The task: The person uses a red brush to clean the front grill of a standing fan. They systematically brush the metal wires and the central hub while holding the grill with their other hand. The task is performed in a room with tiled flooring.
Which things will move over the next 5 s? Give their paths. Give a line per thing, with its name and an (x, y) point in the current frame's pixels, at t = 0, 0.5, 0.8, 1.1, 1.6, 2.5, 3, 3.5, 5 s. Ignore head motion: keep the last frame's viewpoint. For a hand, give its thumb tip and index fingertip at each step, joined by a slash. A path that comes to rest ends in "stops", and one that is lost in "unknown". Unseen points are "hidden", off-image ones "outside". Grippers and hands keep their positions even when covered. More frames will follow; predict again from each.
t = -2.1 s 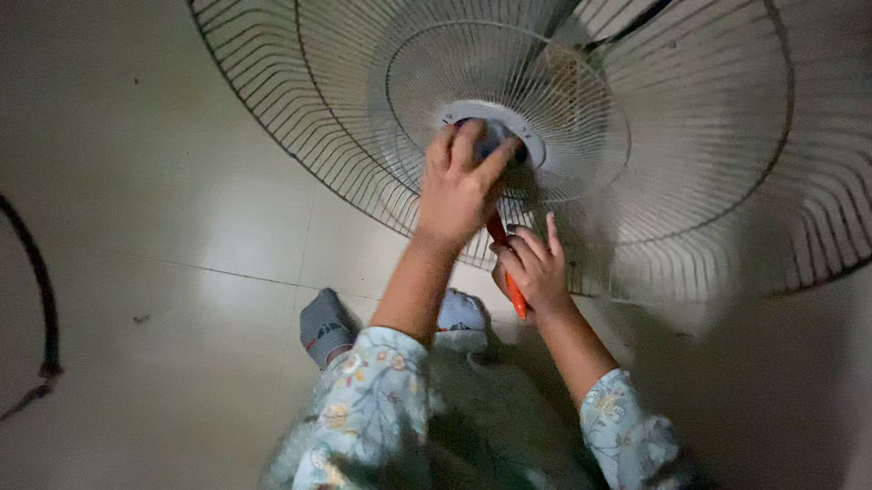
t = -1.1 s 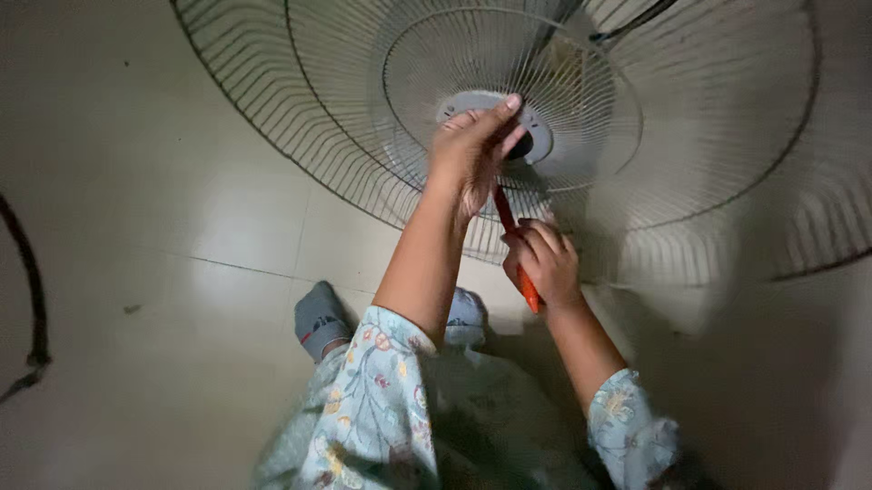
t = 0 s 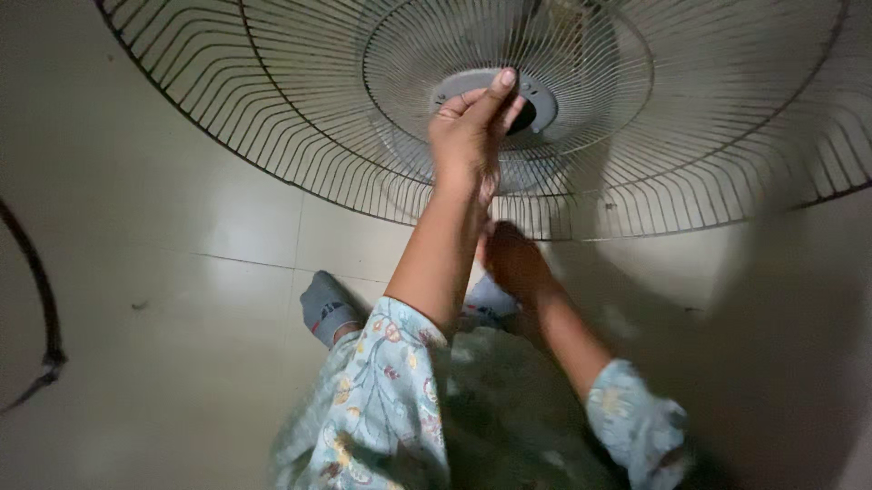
red paintbrush: (486, 226) (485, 244) (520, 212) (494, 240) (495, 223) (547, 219) (549, 222) (569, 227) (572, 226)
front wire fan grill: (496, 103) (492, 110) (490, 107) (495, 103) (493, 99) (487, 90) (488, 91) (488, 88) (481, 84)
left hand: (500, 79)/(500, 86) (498, 84)/(496, 92) (496, 81)/(489, 90) (501, 77)/(497, 87) (500, 73)/(498, 85) (499, 68)/(492, 79) (497, 65)/(492, 76) (501, 63)/(495, 76) (496, 56)/(488, 70)
right hand: (485, 254)/(483, 244) (483, 274)/(478, 257) (522, 251)/(520, 235) (486, 272)/(484, 253) (492, 241)/(490, 226) (537, 258)/(538, 244) (542, 249)/(550, 233) (565, 259)/(560, 245) (569, 252)/(564, 231)

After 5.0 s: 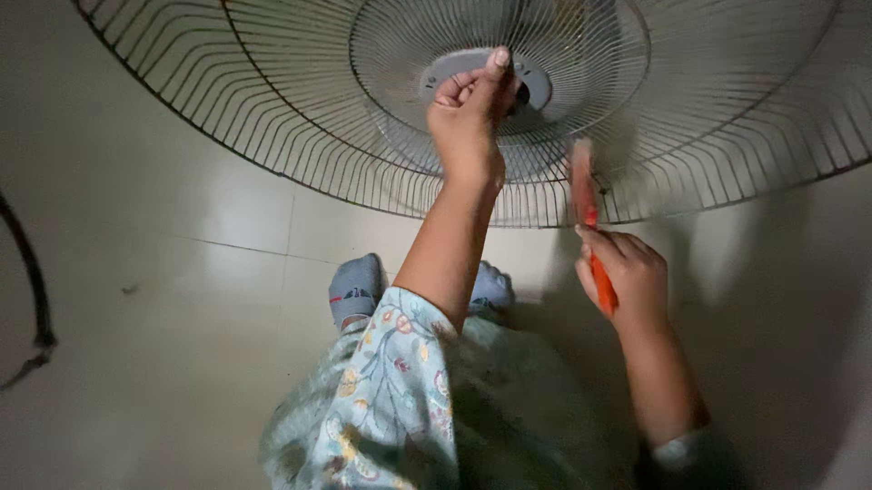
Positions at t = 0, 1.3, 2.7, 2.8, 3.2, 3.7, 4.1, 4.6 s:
red paintbrush: (589, 220) (615, 208) (512, 247) (515, 244) (526, 201) (576, 262) (492, 207) (565, 248)
front wire fan grill: (486, 84) (456, 86) (450, 94) (449, 90) (446, 87) stops
left hand: (499, 56)/(493, 71) (453, 66)/(451, 90) (510, 93)/(478, 91) (511, 91)/(477, 90) (514, 83)/(474, 84) (517, 83)/(479, 81) stops
right hand: (587, 248)/(581, 227) (591, 235)/(598, 216) (512, 267)/(511, 252) (510, 262)/(510, 247) (519, 236)/(520, 214) (558, 273)/(566, 265) (492, 244)/(489, 229) (544, 268)/(550, 255)

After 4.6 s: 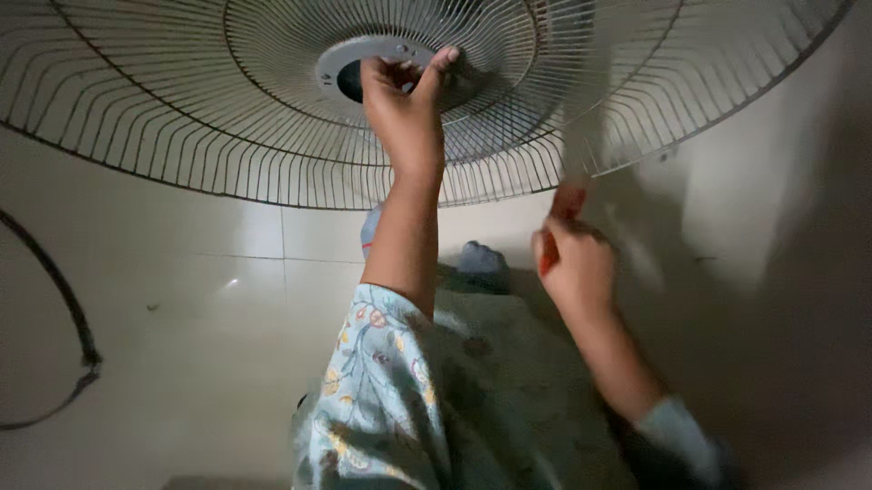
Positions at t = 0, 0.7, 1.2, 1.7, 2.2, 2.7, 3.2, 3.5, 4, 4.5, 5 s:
red paintbrush: (563, 211) (572, 164) (597, 151) (473, 169) (673, 184) (502, 158) (710, 157) (664, 127) (483, 167) (703, 141) (482, 165)
left hand: (452, 51)/(415, 60) (451, 54)/(415, 63) (455, 52)/(417, 58) (447, 53)/(412, 59) (438, 54)/(412, 52) (436, 53)/(411, 48) (438, 54)/(413, 46) (442, 51)/(415, 52) (440, 63)/(418, 60) (452, 63)/(426, 67) (437, 74)/(420, 63)
right hand: (544, 237)/(549, 221) (567, 187)/(570, 176) (584, 180)/(629, 140) (472, 207)/(464, 172) (644, 210)/(674, 176) (509, 197)/(517, 159) (623, 192)/(616, 190) (599, 171)/(632, 139) (494, 212)/(474, 198) (610, 171)/(699, 132) (483, 205)/(472, 201)

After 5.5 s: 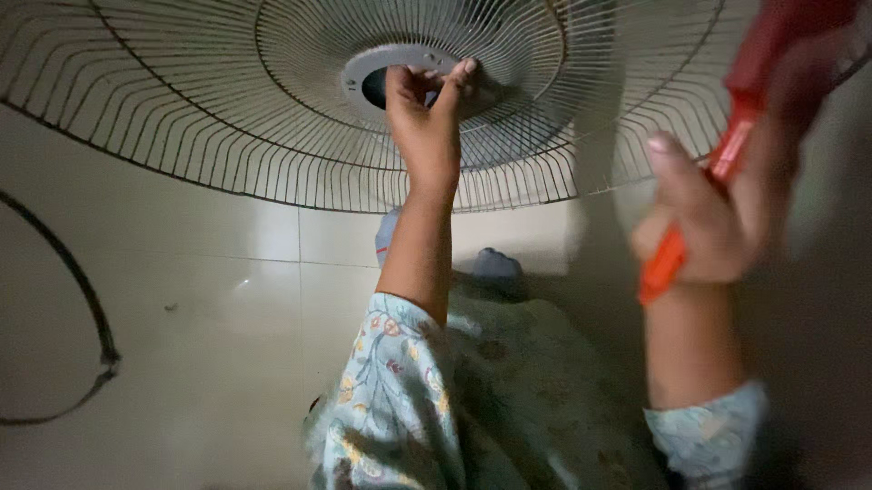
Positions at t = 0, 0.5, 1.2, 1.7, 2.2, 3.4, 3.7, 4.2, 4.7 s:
red paintbrush: (743, 116) (518, 133) (467, 135) (470, 56) (465, 74) (592, 107) (617, 120) (572, 146) (469, 168)
front wire fan grill: (401, 82) (404, 83) (408, 110) (405, 111) (402, 108) (401, 108) (396, 108) (387, 109) (398, 104)
left hand: (467, 65)/(438, 73) (463, 72)/(437, 80) (448, 107)/(442, 103) (449, 104)/(433, 108) (439, 104)/(430, 99) (438, 72)/(407, 90) (433, 71)/(401, 89) (418, 81)/(399, 95) (418, 94)/(408, 96)
right hand: (626, 156)/(641, 142) (506, 186)/(492, 176) (461, 200)/(447, 184) (444, 134)/(425, 115) (456, 153)/(435, 126) (569, 167)/(554, 153) (572, 173)/(566, 156) (545, 204)/(544, 155) (482, 204)/(490, 154)

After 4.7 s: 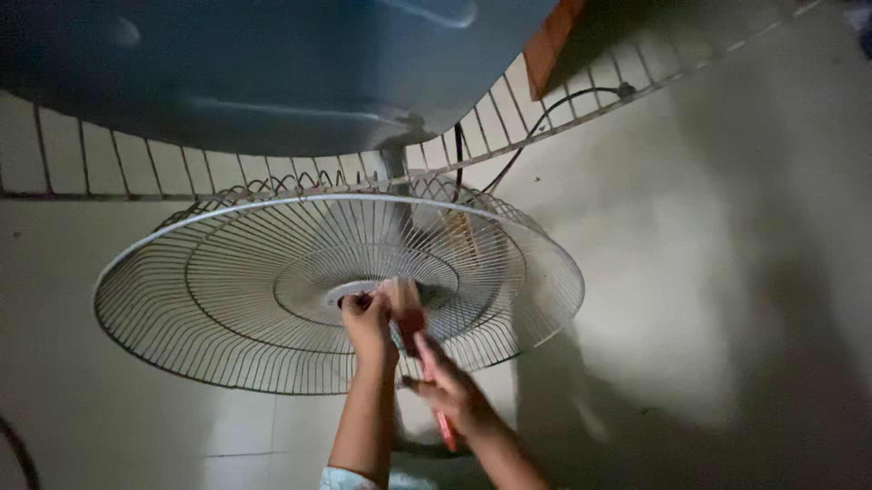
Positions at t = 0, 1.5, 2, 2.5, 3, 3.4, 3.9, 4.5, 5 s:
red paintbrush: (420, 348) (538, 332) (399, 361) (474, 332) (541, 364) (416, 362) (427, 360) (497, 361) (796, 210)
front wire fan grill: (365, 297) (357, 300) (356, 307) (347, 309) (353, 310) (365, 302) (358, 307) (360, 306) (338, 316)
left hand: (380, 289)/(372, 290) (378, 286)/(363, 296) (378, 294)/(368, 305) (380, 308)/(365, 295) (356, 307)/(383, 295) (346, 306)/(382, 291) (355, 301)/(390, 293) (381, 295)/(386, 294) (413, 317)/(393, 294)
right hand: (433, 379)/(437, 335) (523, 373)/(512, 355) (396, 391)/(386, 381) (460, 355)/(469, 316) (517, 383)/(512, 369) (442, 435)/(418, 386) (431, 387)/(428, 368) (492, 381)/(493, 361) (747, 274)/(760, 261)

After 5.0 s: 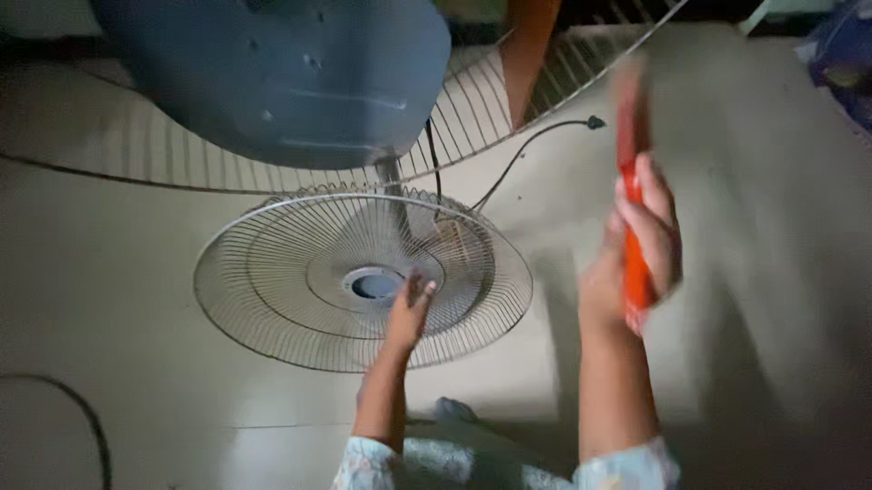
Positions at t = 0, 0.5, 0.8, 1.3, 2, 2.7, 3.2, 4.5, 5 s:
red paintbrush: (631, 184) (584, 149) (632, 75) (622, 248) (681, 339) (621, 346) (557, 364) (466, 395) (499, 420)
front wire fan grill: (375, 284) (381, 283) (398, 283) (395, 275) (404, 320) (388, 276) (388, 276) (398, 279) (416, 283)
left hand: (431, 286)/(416, 271) (417, 263)/(408, 247) (427, 256)/(418, 244) (410, 268)/(400, 261) (483, 329)/(483, 315) (437, 381)/(443, 370) (365, 394)/(366, 392) (399, 386)/(392, 389) (364, 383)/(364, 404)
right hand: (613, 221)/(614, 212) (579, 183)/(579, 162) (598, 126)/(590, 111) (676, 272)/(647, 251) (762, 372)/(731, 356) (689, 370)/(660, 361) (598, 369)/(580, 364) (484, 369)/(472, 372) (502, 380)/(495, 384)

